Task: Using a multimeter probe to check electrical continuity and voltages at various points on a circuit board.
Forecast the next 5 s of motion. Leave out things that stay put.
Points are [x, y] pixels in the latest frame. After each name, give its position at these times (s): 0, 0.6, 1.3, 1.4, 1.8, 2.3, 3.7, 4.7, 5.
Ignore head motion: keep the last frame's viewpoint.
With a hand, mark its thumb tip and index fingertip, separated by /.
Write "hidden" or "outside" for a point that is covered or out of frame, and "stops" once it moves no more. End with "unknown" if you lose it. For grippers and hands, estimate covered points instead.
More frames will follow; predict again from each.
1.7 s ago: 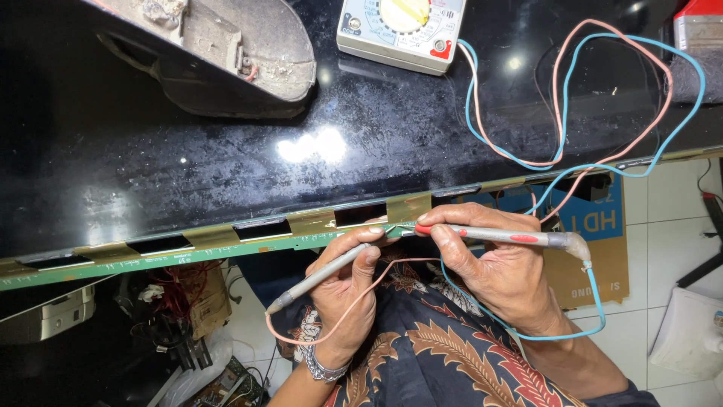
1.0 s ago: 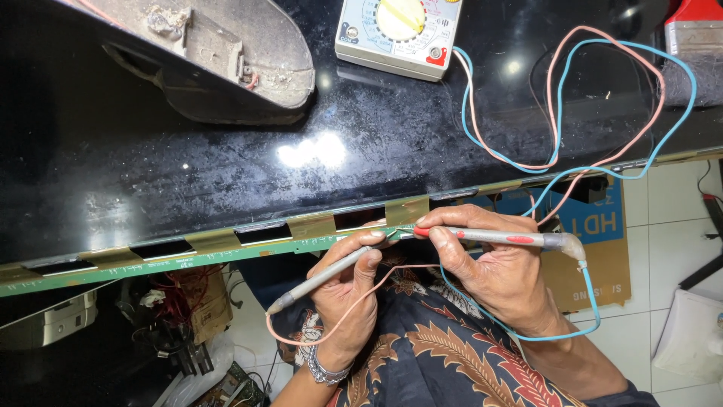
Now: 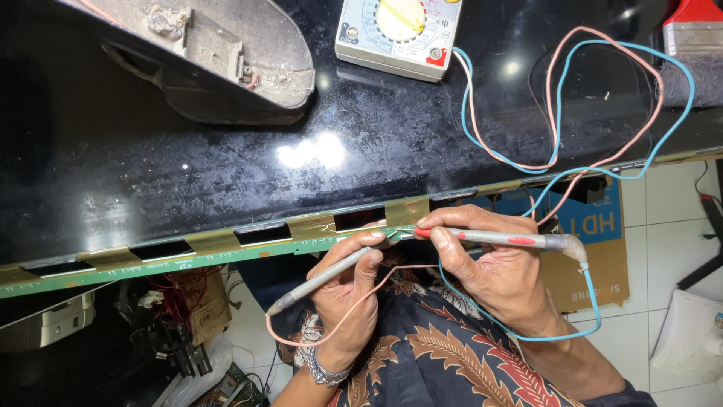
grey multimeter probe with pink lead: [321, 279] [342, 282] [347, 274] [347, 274] [347, 273] [346, 273] [346, 273] [361, 274] [362, 275]
red and grey multimeter probe with blue lead: [499, 239] [526, 234] [528, 242] [529, 241] [527, 242] [527, 241] [526, 240] [537, 235] [541, 238]
long green circuit board strip: [215, 258] [228, 255] stops
left hand: [378, 249]/[381, 237] [394, 261]/[401, 248] [401, 248]/[404, 235] [401, 248]/[404, 235] [402, 246]/[404, 233] [403, 245]/[405, 234] [403, 245]/[406, 234] [417, 250]/[421, 238] [417, 248]/[420, 235]
right hand: [434, 230]/[422, 229] [474, 223]/[454, 217] [464, 230]/[452, 224] [465, 230]/[452, 224] [462, 231]/[450, 228] [462, 229]/[451, 225] [462, 228]/[451, 225] [480, 225]/[462, 219] [482, 226]/[463, 221]

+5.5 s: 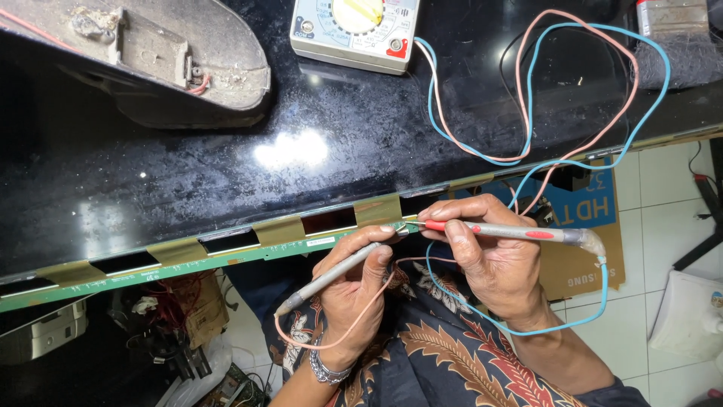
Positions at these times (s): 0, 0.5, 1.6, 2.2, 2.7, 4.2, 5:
left hand: [386, 246]/[390, 233] [385, 243]/[391, 232] [383, 246]/[388, 235] [383, 243]/[388, 231] [384, 241]/[389, 232] [388, 242]/[390, 231] [371, 250]/[379, 237]

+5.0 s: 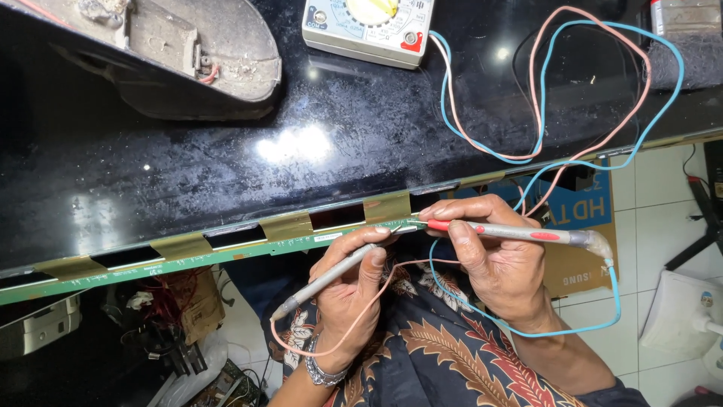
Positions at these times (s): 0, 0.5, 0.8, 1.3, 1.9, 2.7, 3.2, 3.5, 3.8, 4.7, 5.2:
grey multimeter probe with pink lead: [325, 278] [325, 277] [324, 278] [324, 276] [325, 272] [324, 273] [324, 272] [323, 273] [323, 273] [334, 264] [403, 251]
red and grey multimeter probe with blue lead: [514, 232] [511, 232] [512, 234] [509, 235] [507, 232] [509, 234] [508, 231] [508, 233] [510, 231] [614, 318] [588, 289]
long green circuit board strip: [197, 261] [197, 261] [198, 263] [198, 264] [198, 263] [198, 263] [198, 262] [197, 264] [196, 265] [221, 243] [221, 243]
long green circuit board strip: [639, 148] [639, 148] [639, 148] [639, 148] [639, 148] [639, 148] [639, 148] [639, 148] [639, 148] [639, 148] [632, 166]
left hand: [379, 248]/[386, 235] [380, 247]/[385, 234] [379, 246]/[384, 233] [379, 243]/[384, 230] [380, 239]/[387, 229] [381, 240]/[388, 229] [381, 240]/[388, 229] [381, 240]/[388, 228] [380, 241]/[388, 230] [383, 245]/[392, 238] [453, 243]/[460, 237]
right hand: [454, 222]/[436, 216] [449, 222]/[433, 216] [448, 222]/[434, 218] [443, 225]/[432, 221] [442, 225]/[431, 220] [444, 226]/[435, 221] [443, 225]/[433, 220] [443, 226]/[434, 220] [443, 226]/[434, 220] [601, 296]/[583, 276] [562, 252]/[559, 223]

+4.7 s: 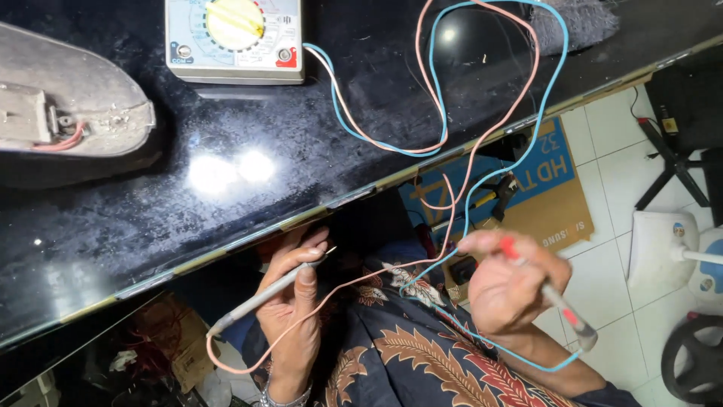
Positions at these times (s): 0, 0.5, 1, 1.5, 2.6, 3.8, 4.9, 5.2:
grey multimeter probe with pink lead: [264, 295] [334, 265] [327, 277] [322, 271] [327, 271] [327, 271] [342, 266] [340, 264]
red and grey multimeter probe with blue lead: [544, 287] [513, 265] [505, 241] [504, 234] [494, 231] [500, 228] stops
long green circuit board strip: [554, 112] [544, 132] [551, 135] stops
left hand: [311, 264]/[323, 254] [382, 245]/[391, 238] [380, 240]/[388, 227] [376, 232]/[379, 218] [381, 230]/[385, 219] [380, 231]/[386, 220] [395, 224]/[396, 210] [394, 222]/[393, 209]
right hand: [529, 267]/[511, 251] [482, 234]/[476, 205] [460, 225]/[439, 209] [446, 218]/[435, 206] [436, 217]/[427, 206] [448, 212]/[435, 200] [445, 211]/[436, 200] [441, 210]/[433, 198]

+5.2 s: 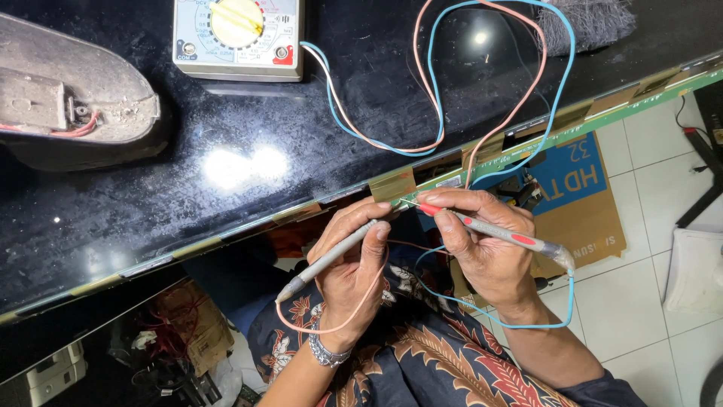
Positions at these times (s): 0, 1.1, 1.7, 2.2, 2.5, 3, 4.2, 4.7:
long green circuit board strip: [559, 137] [570, 137] [569, 136] [569, 136] [573, 133] [569, 134] [581, 136] [578, 138]
right hand: [434, 211]/[427, 200] [438, 212]/[428, 197] [451, 212]/[439, 202] [445, 210]/[435, 197] [445, 209]/[434, 198] [444, 209]/[434, 199] [446, 212]/[436, 203] [454, 216]/[442, 206]

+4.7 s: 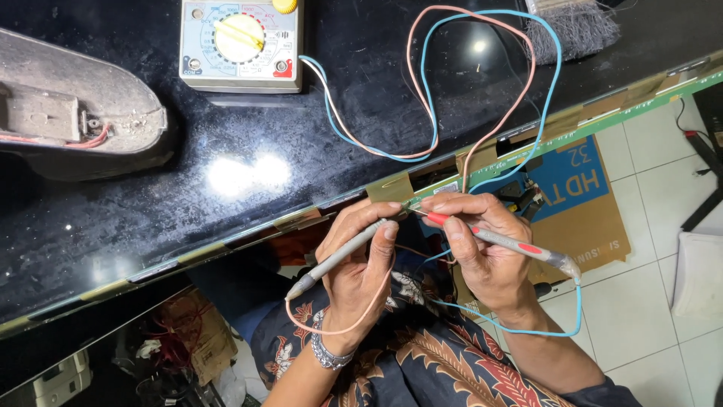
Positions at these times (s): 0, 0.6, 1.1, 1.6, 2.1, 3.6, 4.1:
grey multimeter probe with pink lead: [338, 257] [342, 257] [340, 255] [340, 254] [322, 278] [180, 344] [181, 337]
red and grey multimeter probe with blue lead: [503, 241] [503, 233] [504, 230] [504, 230] [489, 242] [294, 297] [291, 291]
long green circuit board strip: [116, 291] [116, 291] [116, 291] [116, 291] [116, 291] outside outside
long green circuit board strip: [554, 142] [556, 141] [558, 140] [556, 139] [511, 165] [472, 161] [472, 161]
left hand: [390, 222]/[396, 209] [396, 219]/[400, 205] [393, 221]/[399, 210] [393, 221]/[398, 210] [364, 254]/[374, 239] [212, 300]/[220, 283] [214, 297]/[223, 281]
right hand: [449, 219]/[437, 210] [448, 211]/[439, 202] [449, 212]/[440, 200] [449, 214]/[439, 201] [444, 218]/[438, 205] [242, 287]/[242, 272] [241, 287]/[239, 273]

